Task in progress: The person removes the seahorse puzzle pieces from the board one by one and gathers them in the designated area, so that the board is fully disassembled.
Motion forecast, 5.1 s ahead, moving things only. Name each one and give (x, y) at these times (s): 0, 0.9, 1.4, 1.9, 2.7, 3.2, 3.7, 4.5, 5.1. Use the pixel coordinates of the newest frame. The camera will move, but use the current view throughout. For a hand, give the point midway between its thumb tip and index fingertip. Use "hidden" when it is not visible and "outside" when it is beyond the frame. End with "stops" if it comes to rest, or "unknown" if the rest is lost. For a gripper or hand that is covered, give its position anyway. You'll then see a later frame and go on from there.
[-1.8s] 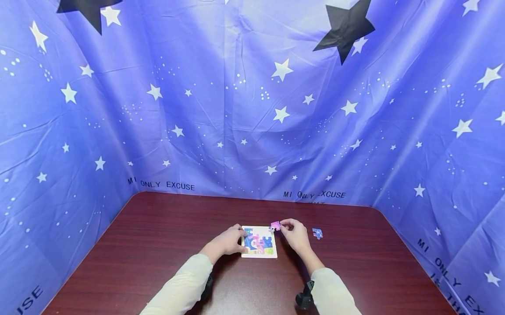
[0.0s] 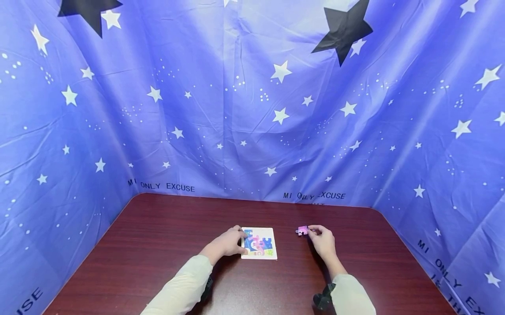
right hand: (313, 231) (316, 234) (314, 234) (311, 235) (312, 236) (312, 235) (302, 233) (275, 234) (261, 236)

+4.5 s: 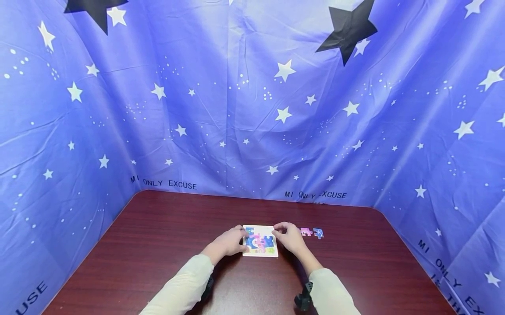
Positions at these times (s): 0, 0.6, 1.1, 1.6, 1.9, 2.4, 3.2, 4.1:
right hand: (277, 232) (262, 233) (259, 235) (257, 235) (257, 236) (256, 236) (257, 234) (261, 233)

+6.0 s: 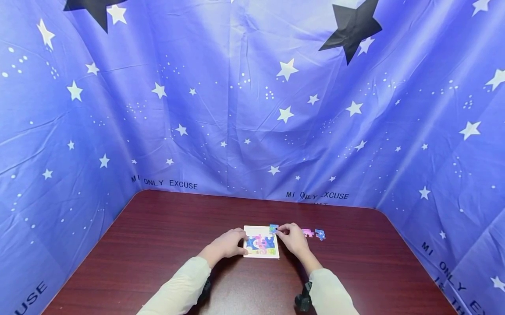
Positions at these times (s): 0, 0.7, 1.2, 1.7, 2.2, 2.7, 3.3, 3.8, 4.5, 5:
blue-green corner puzzle piece: (274, 228) (281, 230) (286, 230) (289, 230) stops
right hand: (281, 234) (288, 235) (293, 236) (297, 236) (297, 234) (300, 235) stops

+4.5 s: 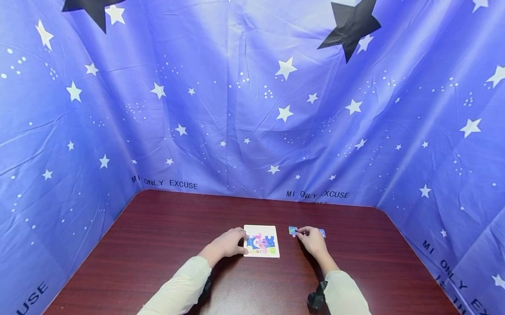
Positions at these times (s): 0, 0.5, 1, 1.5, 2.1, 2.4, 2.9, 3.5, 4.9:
right hand: (302, 234) (301, 235) (297, 237) (289, 237) (281, 240) (278, 241) stops

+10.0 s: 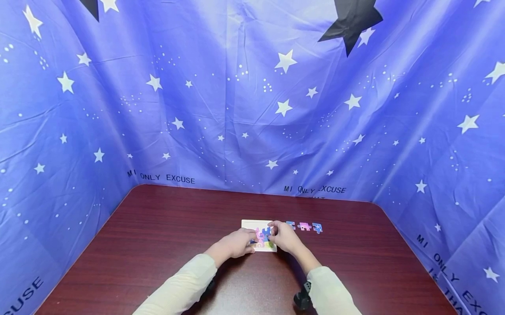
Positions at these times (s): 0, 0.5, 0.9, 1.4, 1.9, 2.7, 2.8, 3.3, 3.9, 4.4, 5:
blue puzzle piece with pink tab: (267, 233) (267, 233) (266, 232) (266, 233) (267, 233) (274, 231) (276, 231) (283, 231) (292, 232) (300, 232) (307, 233)
right hand: (272, 234) (272, 234) (272, 233) (272, 234) (273, 235) (280, 233) (281, 233) (289, 233) (299, 235) (307, 235) (314, 235)

